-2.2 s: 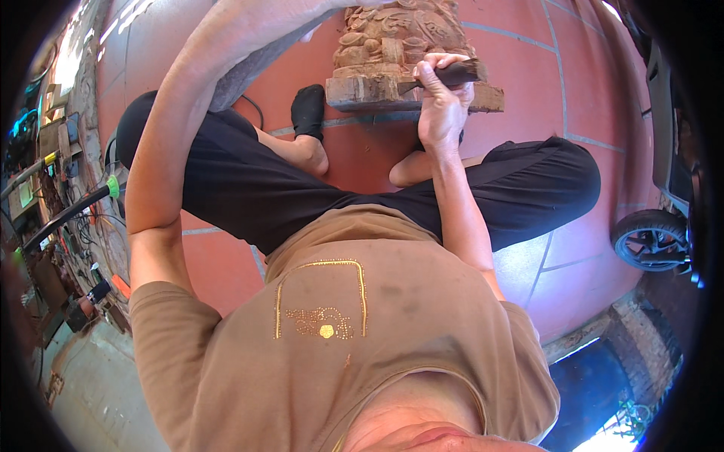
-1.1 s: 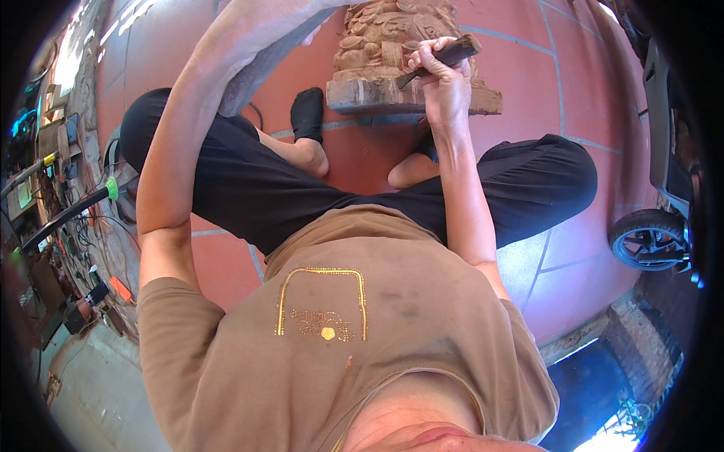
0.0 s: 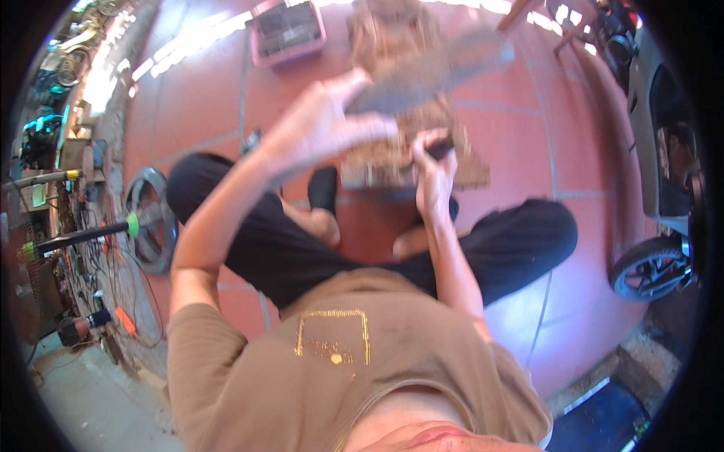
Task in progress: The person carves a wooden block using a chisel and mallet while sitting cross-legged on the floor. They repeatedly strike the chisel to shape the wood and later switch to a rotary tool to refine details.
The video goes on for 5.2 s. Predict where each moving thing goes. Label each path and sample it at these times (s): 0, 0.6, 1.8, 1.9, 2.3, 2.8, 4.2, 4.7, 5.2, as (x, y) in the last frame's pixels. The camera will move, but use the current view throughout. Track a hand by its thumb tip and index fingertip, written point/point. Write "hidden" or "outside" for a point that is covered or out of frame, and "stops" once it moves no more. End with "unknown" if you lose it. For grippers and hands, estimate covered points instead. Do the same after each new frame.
long wooden mallet club: (379, 99) (438, 127) (364, 90) (365, 90) (376, 89) (377, 87) (293, 120) (288, 134) (282, 144)
dark-handled chisel: (432, 153) (427, 153) (394, 164) (392, 168) (390, 181) (390, 198) (393, 228) (394, 222) (432, 173)
left hand: (386, 129)/(381, 92) (432, 167)/(407, 122) (391, 100)/(375, 97) (394, 100)/(375, 97) (404, 104)/(384, 97) (403, 101)/(383, 90) (320, 87)/(323, 86) (314, 95)/(319, 94) (302, 102)/(308, 108)
right hand: (411, 145)/(426, 142) (400, 147)/(411, 133) (396, 164)/(397, 137) (397, 172)/(392, 145) (399, 184)/(391, 156) (400, 204)/(392, 167) (395, 235)/(380, 202) (396, 224)/(382, 196) (440, 158)/(435, 151)

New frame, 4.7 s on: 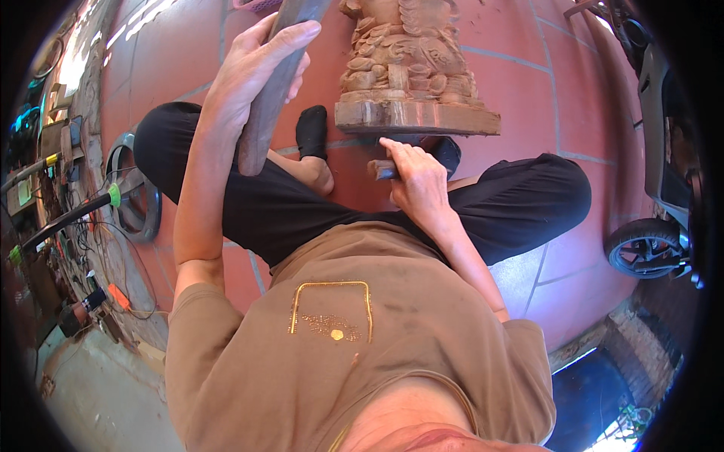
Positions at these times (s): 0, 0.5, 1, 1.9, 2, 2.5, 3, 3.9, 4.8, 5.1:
long wooden mallet club: (279, 68) (272, 79) (279, 87) (293, 95) (294, 95) (314, 61) (391, 44) (429, 42) (388, 55) (401, 57)
dark-handled chisel: (397, 169) (444, 119) (464, 112) (415, 93) (413, 93) (413, 89) (411, 90) (413, 90) (415, 104) (416, 105)
left hand: (313, 21)/(317, 24) (298, 30)/(304, 40) (302, 46)/(305, 55) (319, 72)/(316, 70) (321, 73)/(317, 71) (357, 59)/(342, 45) (415, 83)/(421, 26) (458, 93)/(442, 32) (406, 92)/(388, 46) (421, 101)/(408, 47)
right hand: (399, 173)/(385, 141) (454, 103)/(448, 95) (479, 106)/(479, 99) (404, 93)/(417, 77) (398, 94)/(412, 76) (393, 93)/(408, 77) (391, 91)/(402, 82) (395, 90)/(403, 81) (403, 101)/(410, 91) (400, 104)/(408, 94)

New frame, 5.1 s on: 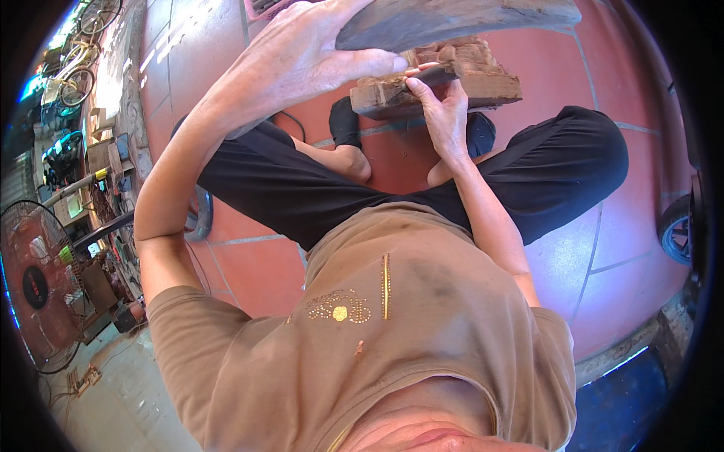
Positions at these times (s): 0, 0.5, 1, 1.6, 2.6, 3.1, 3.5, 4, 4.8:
long wooden mallet club: (368, 28) (375, 73) (374, 68) (354, 41) (395, 67) (402, 49) (351, 46) (303, 100) (302, 137)
dark-handled chisel: (428, 78) (428, 95) (429, 90) (433, 83) (432, 94) (430, 96) (422, 88) (417, 73) (326, 111)
left hand: (395, 62)/(377, 19) (381, 94)/(378, 50) (371, 94)/(362, 53) (375, 71)/(350, 38) (402, 102)/(384, 57) (419, 88)/(396, 37) (380, 69)/(370, 37) (315, 106)/(318, 103) (309, 129)/(315, 130)
right hand: (411, 80)/(418, 69) (405, 83)/(413, 75) (403, 83)/(414, 70) (422, 80)/(426, 73) (406, 91)/(420, 81) (405, 90)/(417, 79) (404, 90)/(407, 81) (396, 81)/(403, 66) (316, 124)/(310, 102)

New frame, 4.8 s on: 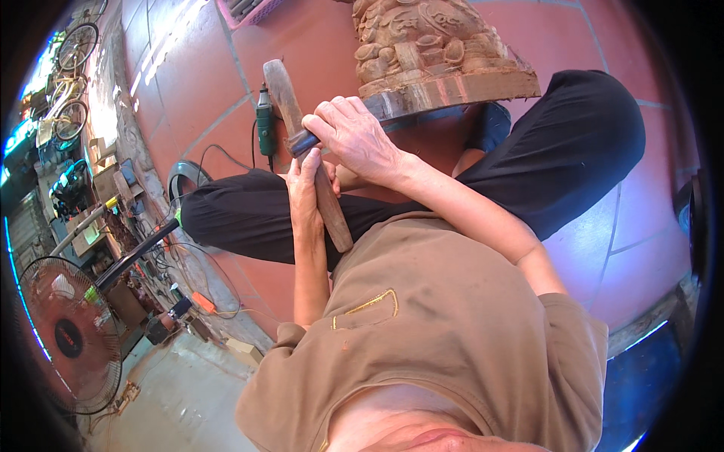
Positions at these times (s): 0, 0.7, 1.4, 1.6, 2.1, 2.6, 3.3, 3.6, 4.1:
long wooden mallet club: (309, 158) (307, 157) (268, 164) (253, 168) (216, 214) (205, 218) (291, 159) (283, 170) (238, 191)
dark-handled chisel: (329, 131) (327, 120) (329, 110) stops
left hand: (315, 149)/(321, 147) (313, 150)/(319, 147) (279, 169)/(281, 151) (284, 176)/(277, 156) (250, 203)/(241, 177) (239, 204)/(233, 180) (300, 177)/(293, 164) (299, 172)/(298, 162) (272, 192)/(267, 174)
right hand: (321, 146)/(311, 125) (322, 131)/(310, 112) (326, 119)/(311, 104) stops

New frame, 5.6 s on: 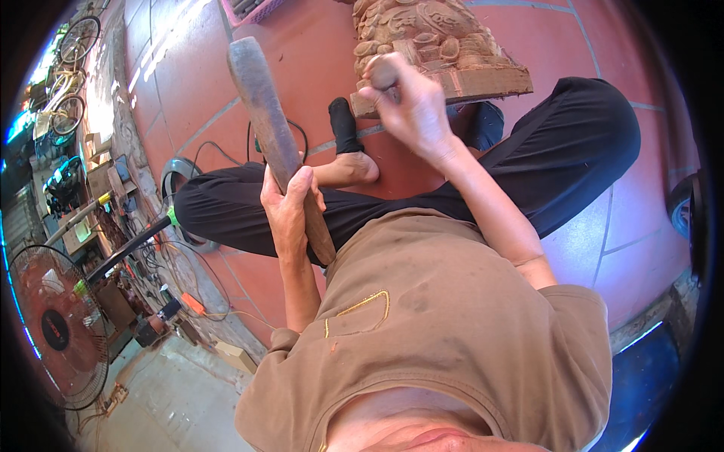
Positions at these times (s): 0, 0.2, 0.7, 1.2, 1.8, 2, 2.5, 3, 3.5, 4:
long wooden mallet club: (284, 156) (276, 156) (274, 160) (275, 159) (264, 160) (270, 160) (254, 167) (238, 175) (260, 164) (274, 159)
dark-handled chisel: (387, 84) (337, 123) (328, 126) (331, 112) (330, 110) (330, 109) (331, 107) (334, 104) (343, 98) (332, 104)
left hand: (303, 166)/(299, 153) (295, 165)/(291, 152) (294, 168)/(290, 156) (297, 167)/(293, 155) (287, 168)/(283, 156) (292, 169)/(288, 157) (283, 177)/(277, 158) (276, 181)/(270, 160) (284, 175)/(279, 158) (298, 172)/(291, 157)
right hand: (368, 93)/(370, 73) (336, 130)/(324, 115) (318, 140)/(306, 118) (325, 130)/(310, 105) (335, 121)/(309, 100) (336, 121)/(311, 99) (331, 113)/(312, 98) (326, 111)/(315, 96) (335, 107)/(319, 91) (331, 111)/(310, 94)

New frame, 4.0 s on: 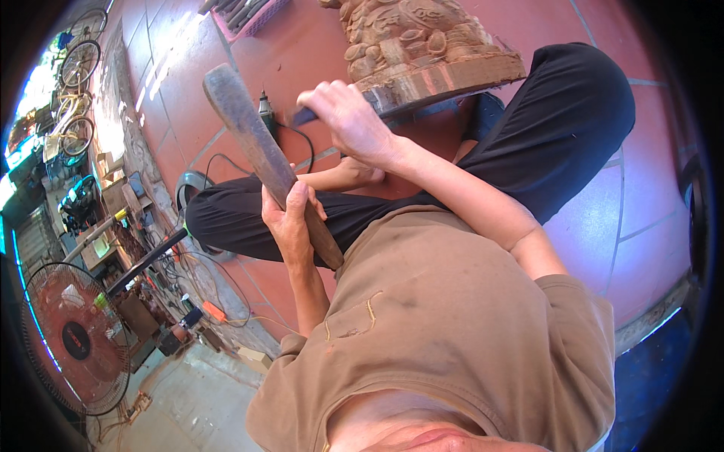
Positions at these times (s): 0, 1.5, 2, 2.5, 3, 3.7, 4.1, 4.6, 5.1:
long wooden mallet club: (274, 169) (273, 176) (272, 172) (282, 174) (285, 178) (297, 174) (266, 189) (272, 182) (288, 171)
dark-handled chisel: (326, 111) (328, 115) (328, 116) (336, 89) (324, 126) (330, 118) (331, 117) (356, 79) (416, 66)
left hand: (297, 179)/(291, 165) (301, 188)/(290, 170) (297, 184)/(290, 169) (308, 189)/(296, 173) (312, 193)/(299, 177) (319, 196)/(304, 178) (305, 198)/(292, 180) (297, 193)/(289, 179) (312, 185)/(302, 169)
right hand: (325, 118)/(303, 104) (330, 122)/(305, 108) (330, 121)/(306, 108) (324, 107)/(311, 89) (316, 165)/(305, 121) (331, 126)/(308, 113) (328, 124)/(310, 110) (336, 91)/(339, 69) (405, 56)/(408, 44)

